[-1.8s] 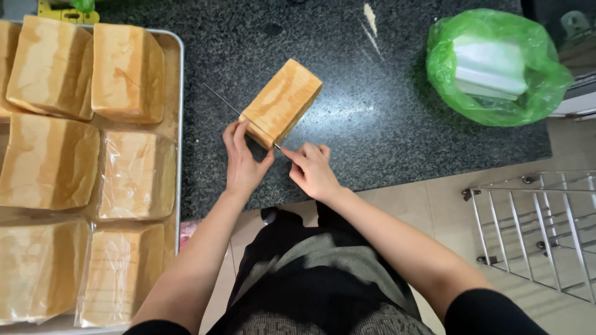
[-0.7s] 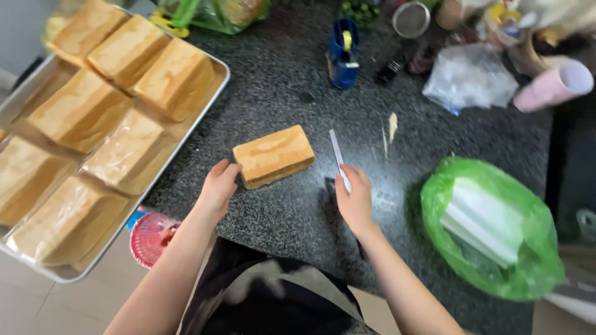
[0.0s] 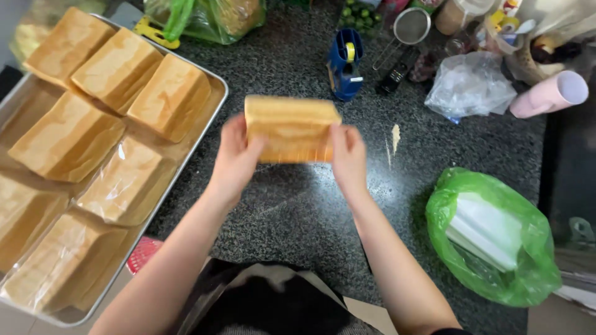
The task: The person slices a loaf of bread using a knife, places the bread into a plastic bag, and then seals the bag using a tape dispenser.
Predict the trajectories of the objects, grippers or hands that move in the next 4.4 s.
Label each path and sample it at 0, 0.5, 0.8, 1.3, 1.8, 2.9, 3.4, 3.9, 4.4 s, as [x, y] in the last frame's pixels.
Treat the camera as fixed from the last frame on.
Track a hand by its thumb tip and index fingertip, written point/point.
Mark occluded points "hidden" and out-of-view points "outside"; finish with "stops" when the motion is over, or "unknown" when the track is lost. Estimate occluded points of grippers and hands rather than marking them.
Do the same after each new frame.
sliced bread loaf: [292, 128] [291, 119] [292, 115] [291, 99] [285, 85] [206, 170] [200, 180] [181, 192] [193, 189]
long bread knife with dark handle: hidden hidden hidden hidden hidden [345, 212] [335, 227] [281, 243] [371, 193]
left hand: [263, 137]/[243, 117] [254, 117]/[246, 110] [256, 105]/[252, 104] [255, 85]/[245, 89] [252, 77]/[262, 94] [185, 188]/[212, 182] [184, 201]/[207, 192] [167, 214]/[192, 202] [179, 209]/[202, 200]
right hand: [336, 126]/[330, 131] [326, 127]/[329, 125] [325, 110]/[325, 110] [325, 93]/[325, 94] [290, 89]/[302, 67] [344, 223]/[348, 218] [337, 229]/[334, 226] [285, 248]/[281, 243] [376, 201]/[374, 196]

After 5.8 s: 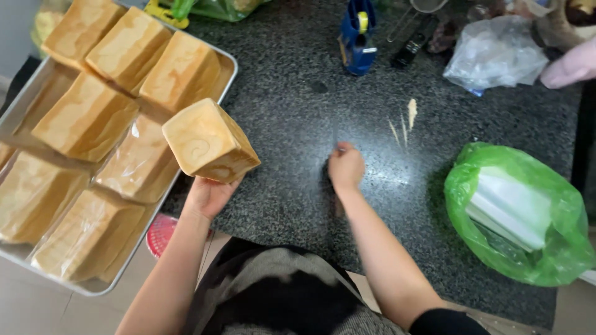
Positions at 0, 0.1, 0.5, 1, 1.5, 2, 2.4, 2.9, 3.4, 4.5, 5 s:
sliced bread loaf: [210, 141] [221, 140] [231, 136] [214, 126] [243, 129] [263, 138] [285, 144] [299, 151] [311, 152] [358, 164] [359, 160]
long bread knife with dark handle: [337, 149] [359, 147] [303, 146] [277, 94] [329, 139] [388, 156] [387, 195] [417, 151] [415, 165] [409, 173] [409, 173]
left hand: [213, 162]/[225, 155] [224, 159]/[235, 152] [231, 152]/[242, 146] [211, 138]/[225, 135] [239, 145]/[252, 140] [259, 152]/[271, 147] [278, 160]/[288, 155] [289, 165]/[298, 160] [298, 165]/[308, 162] [327, 142]/[338, 153] [335, 141]/[342, 161]
right hand: [339, 152]/[338, 148] [361, 156]/[360, 151] [305, 155]/[304, 148] [277, 99]/[278, 96] [328, 146]/[330, 142] [386, 164]/[388, 159] [390, 204]/[388, 198] [418, 163]/[418, 157] [414, 175]/[414, 169] [385, 152]/[369, 150] [392, 142]/[361, 147]

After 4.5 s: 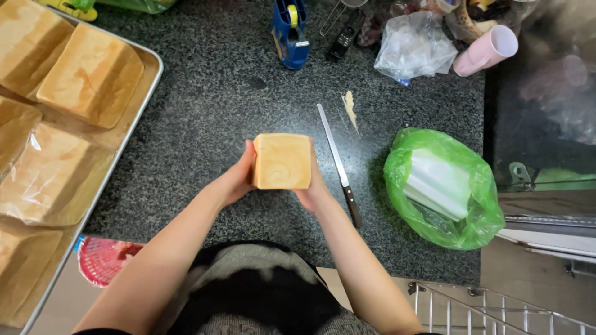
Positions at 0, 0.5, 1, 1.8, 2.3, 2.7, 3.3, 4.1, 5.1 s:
sliced bread loaf: [282, 161] [283, 155] [275, 157] [279, 155] [304, 167] stops
clear plastic bread bag: hidden hidden hidden hidden hidden hidden [415, 172] [438, 181] [438, 182]
left hand: [251, 140]/[266, 149] [261, 136]/[273, 156] [241, 121]/[265, 149] [256, 119]/[283, 140] [246, 114]/[251, 111] [350, 184]/[357, 176] [363, 200]/[366, 195] [395, 189]/[386, 175] [410, 170]/[403, 165]
right hand: [310, 145]/[298, 143] [315, 135]/[289, 141] [318, 137]/[285, 143] [313, 130]/[284, 138] [368, 162]/[359, 164] [421, 178]/[428, 172] [410, 172]/[418, 163] [418, 195]/[424, 203] [440, 198]/[447, 199]

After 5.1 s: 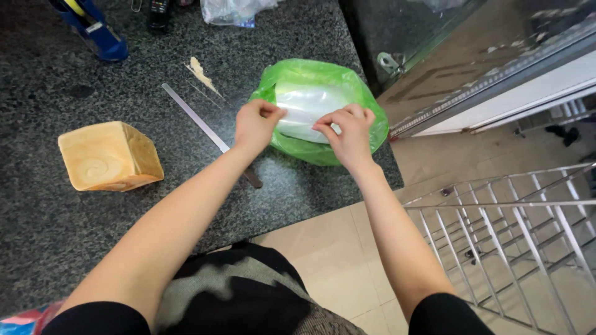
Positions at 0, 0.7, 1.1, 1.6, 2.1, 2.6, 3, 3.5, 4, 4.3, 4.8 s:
clear plastic bread bag: [310, 112] [356, 107] [328, 136] [216, 203] [108, 223] [62, 202] [87, 141] [151, 177] [64, 187] [176, 268] [205, 242]
left hand: [284, 114]/[278, 112] [311, 141]/[311, 139] [301, 147]/[282, 91] [176, 152]/[179, 141] [61, 176]/[40, 154] outside outside [21, 145]/[17, 149] outside [109, 198]/[135, 205] [120, 164]/[136, 164]
right hand: [312, 126]/[318, 124] [417, 57]/[418, 64] [313, 103]/[323, 110] [226, 157]/[227, 145] [138, 177]/[154, 171] [137, 145]/[158, 146] outside/[150, 16] [176, 113]/[155, 100] [158, 172]/[149, 163] [201, 136]/[192, 141] [188, 136]/[190, 141]

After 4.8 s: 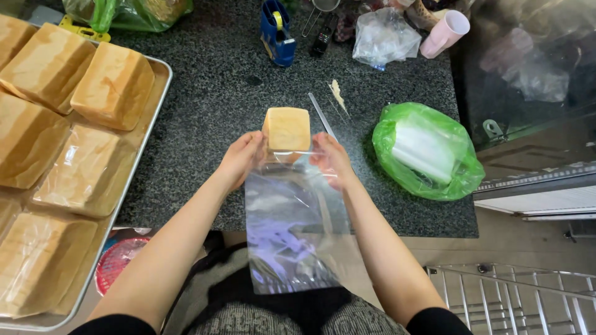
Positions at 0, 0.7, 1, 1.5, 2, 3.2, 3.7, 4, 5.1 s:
clear plastic bread bag: [296, 221] [286, 193] [275, 182] [270, 176] [275, 173] [282, 119] [282, 130] [283, 143] [291, 158]
left hand: [260, 132]/[266, 137] [258, 115]/[263, 118] [255, 113]/[259, 115] [253, 126]/[260, 136] [249, 138]/[229, 103] [240, 125]/[254, 135] [266, 146]/[267, 152] [267, 148]/[265, 153] [264, 182]/[258, 136]
right hand: [320, 130]/[315, 135] [312, 111]/[311, 116] [306, 113]/[303, 122] [305, 123]/[298, 130] [308, 132]/[302, 137] [315, 137]/[309, 145] [314, 148]/[309, 146] [304, 148]/[305, 144] [333, 166]/[335, 138]

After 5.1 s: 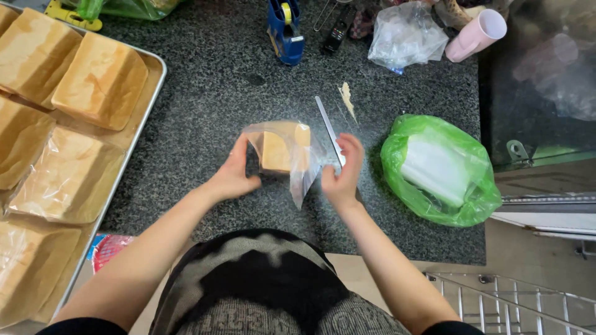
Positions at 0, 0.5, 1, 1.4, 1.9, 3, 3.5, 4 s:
sliced bread loaf: [283, 151] [287, 148] [284, 148] [286, 143] [286, 146] [271, 127] [272, 125] [276, 144]
clear plastic bread bag: [287, 156] [297, 143] [304, 141] [297, 140] [295, 145] [260, 99] [262, 98] [270, 141]
left hand: [257, 180]/[253, 131] [285, 174]/[279, 127] [249, 171]/[246, 121] [257, 137]/[269, 138] [258, 137]/[269, 136] [247, 118]/[250, 130] [261, 168]/[252, 144] [252, 150]/[252, 146]
right hand: [331, 167]/[335, 139] [345, 130]/[339, 132] [346, 152]/[335, 142] [319, 143]/[306, 131] [307, 141]/[304, 137] [303, 111]/[289, 125] [283, 163]/[285, 144] [298, 142]/[297, 139]

